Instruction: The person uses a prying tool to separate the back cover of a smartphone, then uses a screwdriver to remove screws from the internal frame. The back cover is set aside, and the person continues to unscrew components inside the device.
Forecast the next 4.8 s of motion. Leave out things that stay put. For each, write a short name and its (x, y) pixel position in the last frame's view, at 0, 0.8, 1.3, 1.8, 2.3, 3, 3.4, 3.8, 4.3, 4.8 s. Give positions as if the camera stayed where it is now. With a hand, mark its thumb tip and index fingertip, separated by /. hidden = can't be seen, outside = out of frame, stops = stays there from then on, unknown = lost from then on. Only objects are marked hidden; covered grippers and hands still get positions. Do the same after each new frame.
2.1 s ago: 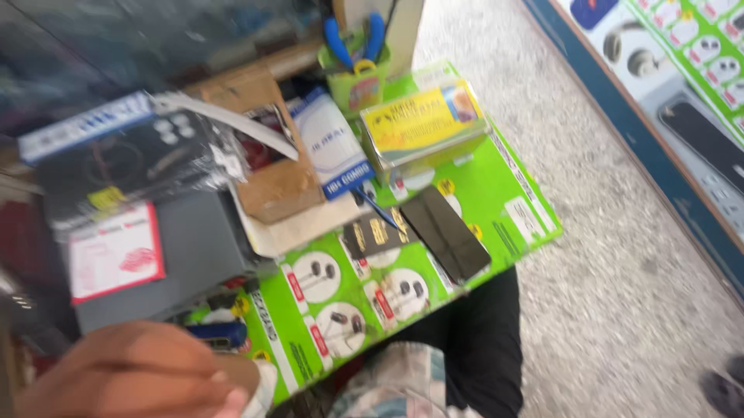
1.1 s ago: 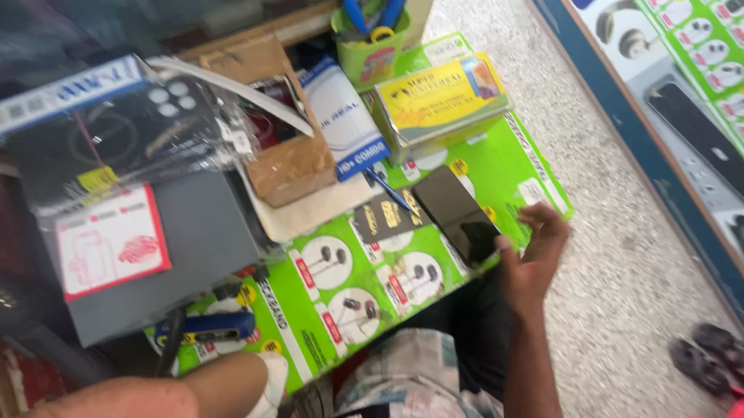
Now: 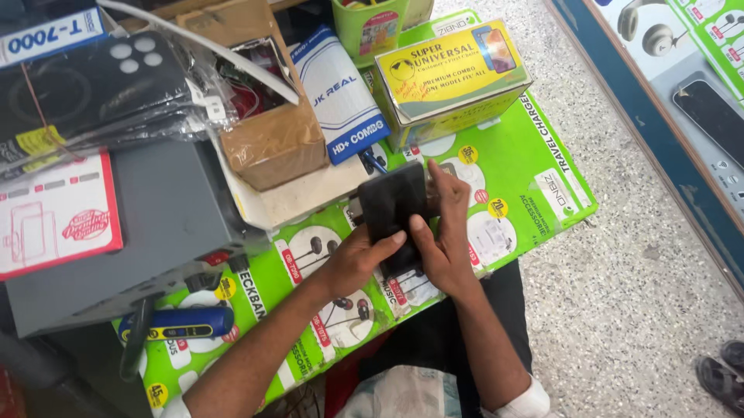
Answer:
dark blue smartphone body: (393, 223) (380, 233) (381, 227) (364, 198) (376, 211) (382, 207) (389, 210) (393, 220) (335, 227) (321, 233)
black phone display panel: (395, 218) (381, 227) (415, 244) (500, 220) (626, 370) (457, 160) stops
left hand: (403, 237)/(417, 212) (374, 232)/(395, 244) (377, 218)/(407, 227) (332, 179)/(392, 180) (350, 201)/(405, 194) (375, 190)/(380, 181) (380, 196)/(383, 185) (377, 199)/(394, 192) (341, 192)/(346, 220) (325, 196)/(333, 223)
right hand: (412, 217)/(435, 164) (421, 201)/(421, 178) (443, 218)/(452, 188) (515, 182)/(507, 160) (635, 192)/(634, 174) (437, 202)/(442, 170) (411, 233)/(415, 187) (425, 267)/(422, 200) (412, 239)/(405, 204) (408, 295)/(392, 239)

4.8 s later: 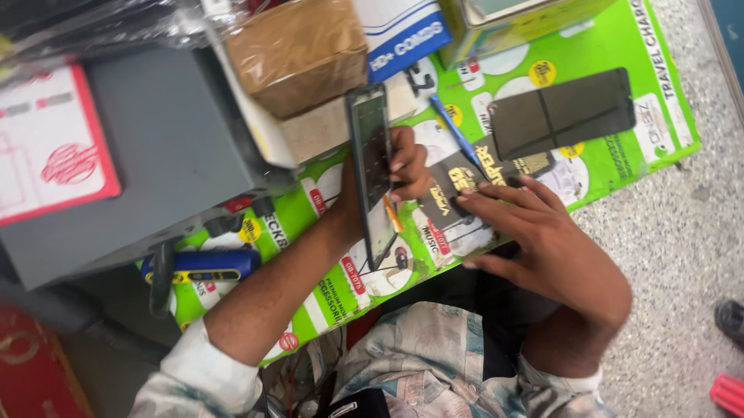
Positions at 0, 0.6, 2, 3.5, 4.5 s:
dark blue smartphone body: (373, 176) (400, 174) (432, 160) (460, 266) (451, 178)
thin black plastic sheet with gold lettering: (479, 176) (500, 229) (562, 236) (707, 365) (651, 239)
left hand: (388, 131)/(393, 168) (389, 102)/(411, 165) (444, 163)/(424, 158) (483, 307)/(457, 251) (465, 185)/(450, 192)
right hand: (471, 264)/(462, 197) (541, 232)/(528, 219) (571, 230)/(562, 195) (524, 247)/(557, 251) (483, 185)/(496, 176)

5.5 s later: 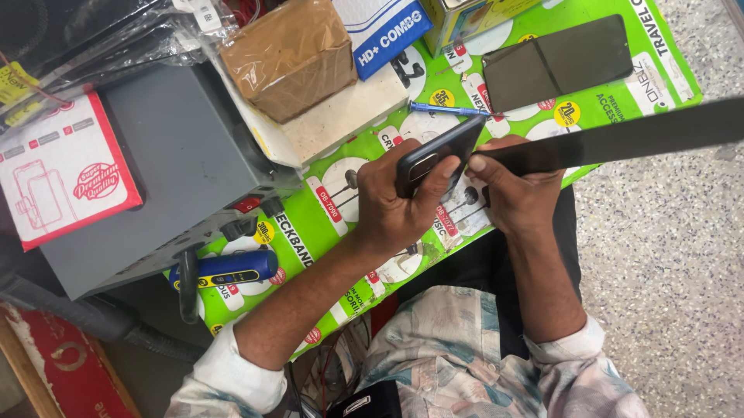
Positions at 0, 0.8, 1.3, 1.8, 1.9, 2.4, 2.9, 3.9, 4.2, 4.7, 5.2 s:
dark blue smartphone body: (441, 156) (359, 152) (360, 148) (371, 128) (377, 138) (369, 162) (372, 184) (384, 180) (384, 186) (375, 183) (374, 183)
thin black plastic sheet with gold lettering: (622, 138) (575, 101) (573, 102) (596, 172) (602, 204) (563, 298) (574, 296) (552, 243) (558, 254) (534, 251) (521, 259)
left hand: (448, 161)/(440, 165) (298, 115)/(374, 115) (300, 114)/(380, 116) (394, 134)/(386, 93) (402, 141)/(389, 106) (412, 183)/(396, 157) (432, 193)/(417, 168) (425, 180)/(415, 162) (428, 187)/(422, 168) (418, 179)/(410, 164) (418, 180)/(408, 165)
right hand: (472, 164)/(484, 151) (490, 125)/(506, 106) (487, 128)/(508, 109) (476, 159)/(491, 151) (475, 168)/(491, 162) (465, 208)/(474, 185) (462, 196)/(476, 184) (447, 185)/(459, 166) (446, 182)/(460, 171) (439, 174)/(450, 166) (436, 178)/(446, 164)

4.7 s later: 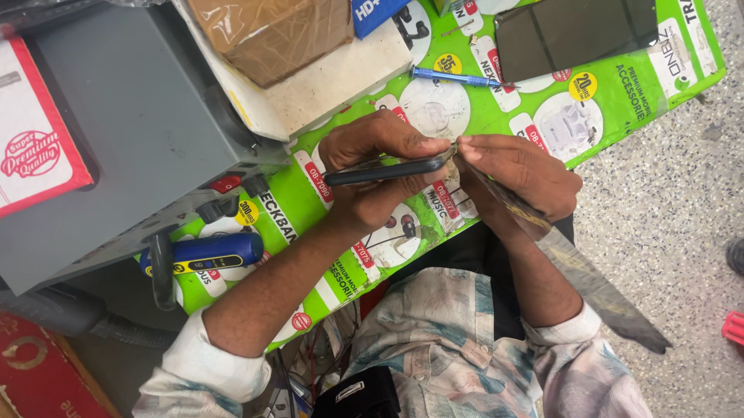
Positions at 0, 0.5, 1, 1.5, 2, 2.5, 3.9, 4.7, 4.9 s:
dark blue smartphone body: (389, 170) (387, 169) (393, 177) (388, 172) (402, 180) (394, 176) (389, 174) (388, 170) (376, 173)
thin black plastic sheet with gold lettering: (560, 251) (546, 260) (538, 265) (520, 261) (543, 284) (531, 269) (542, 295) (598, 283) (579, 308)
left hand: (440, 167)/(433, 150) (439, 168)/(430, 150) (439, 171)/(429, 151) (437, 165)/(426, 148) (438, 173)/(432, 153) (434, 167)/(426, 148) (436, 166)/(425, 154) (431, 184)/(415, 177) (420, 191)/(394, 189)
right hand: (457, 159)/(473, 152) (453, 163)/(468, 150) (462, 171)/(473, 148) (462, 177)/(468, 144) (466, 182)/(474, 154) (462, 182)/(468, 148) (458, 186)/(464, 146) (475, 175)/(499, 177) (469, 198)/(493, 193)

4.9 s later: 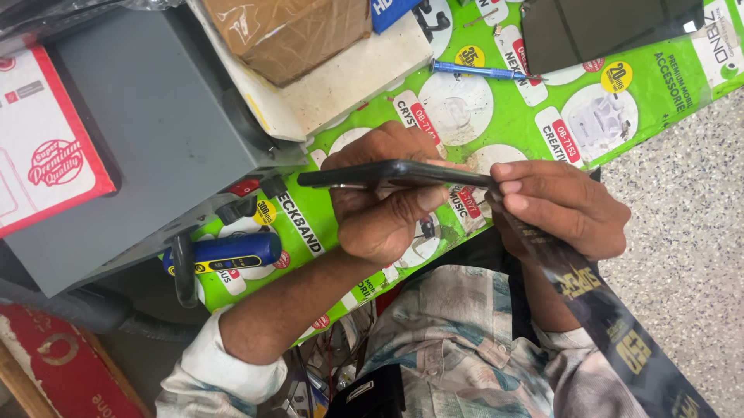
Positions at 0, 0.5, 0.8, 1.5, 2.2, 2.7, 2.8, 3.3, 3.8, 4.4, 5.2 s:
dark blue smartphone body: (395, 174) (411, 174) (413, 142) (410, 145) (414, 150) (425, 156) (435, 156) (452, 164) (458, 172) (471, 189) (484, 202)
thin black plastic sheet with gold lettering: (604, 319) (572, 227) (631, 212) (598, 264) (633, 220) (632, 223) (599, 210) (672, 238) (684, 237) (711, 288) (724, 289)
left hand: (441, 194)/(413, 191) (460, 187)/(450, 178) (451, 162)/(445, 133) (457, 160)/(450, 151) (452, 156)/(437, 159) (461, 157)/(442, 166) (465, 158)/(444, 169) (478, 165)/(458, 171) (490, 168)/(468, 173) (486, 179)/(465, 188) (489, 187)/(467, 192)
right hand: (490, 199)/(517, 194) (500, 172)/(521, 169) (494, 157)/(509, 146) (485, 145)/(502, 150) (479, 152)/(486, 142) (485, 150)/(496, 142) (486, 150)/(499, 142) (509, 159)/(529, 152) (522, 168)/(538, 156) (532, 191)/(555, 175) (556, 209)/(572, 184)

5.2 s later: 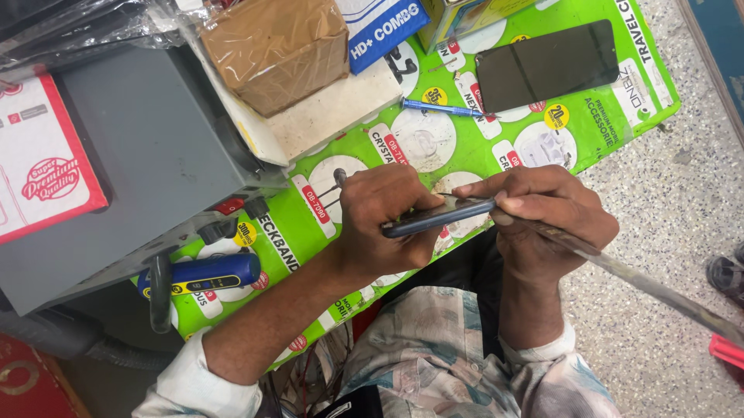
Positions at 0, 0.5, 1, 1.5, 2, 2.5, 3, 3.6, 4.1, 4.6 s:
dark blue smartphone body: (439, 216) (453, 226) (441, 201) (444, 208) (446, 206) (456, 210) (460, 212) (428, 181) (391, 117) (479, 196)
thin black plastic sheet with gold lettering: (628, 273) (628, 277) (626, 234) (587, 238) (619, 240) (629, 268) (637, 275) (620, 178) (579, 99) (697, 113)
left hand: (445, 205)/(426, 209) (440, 217)/(427, 222) (448, 206)/(419, 210) (446, 210)/(423, 215) (443, 207)/(426, 213) (436, 211)/(422, 216) (423, 218)/(416, 216) (439, 208)/(429, 177) (383, 142)/(388, 119) (448, 195)/(485, 194)
right hand: (497, 217)/(507, 196) (498, 235)/(504, 217) (512, 207)/(523, 189) (511, 208)/(531, 197) (513, 207)/(531, 194) (514, 210)/(525, 192) (518, 210)/(524, 198) (534, 176)/(530, 160) (524, 129)/(481, 138) (571, 118)/(568, 96)

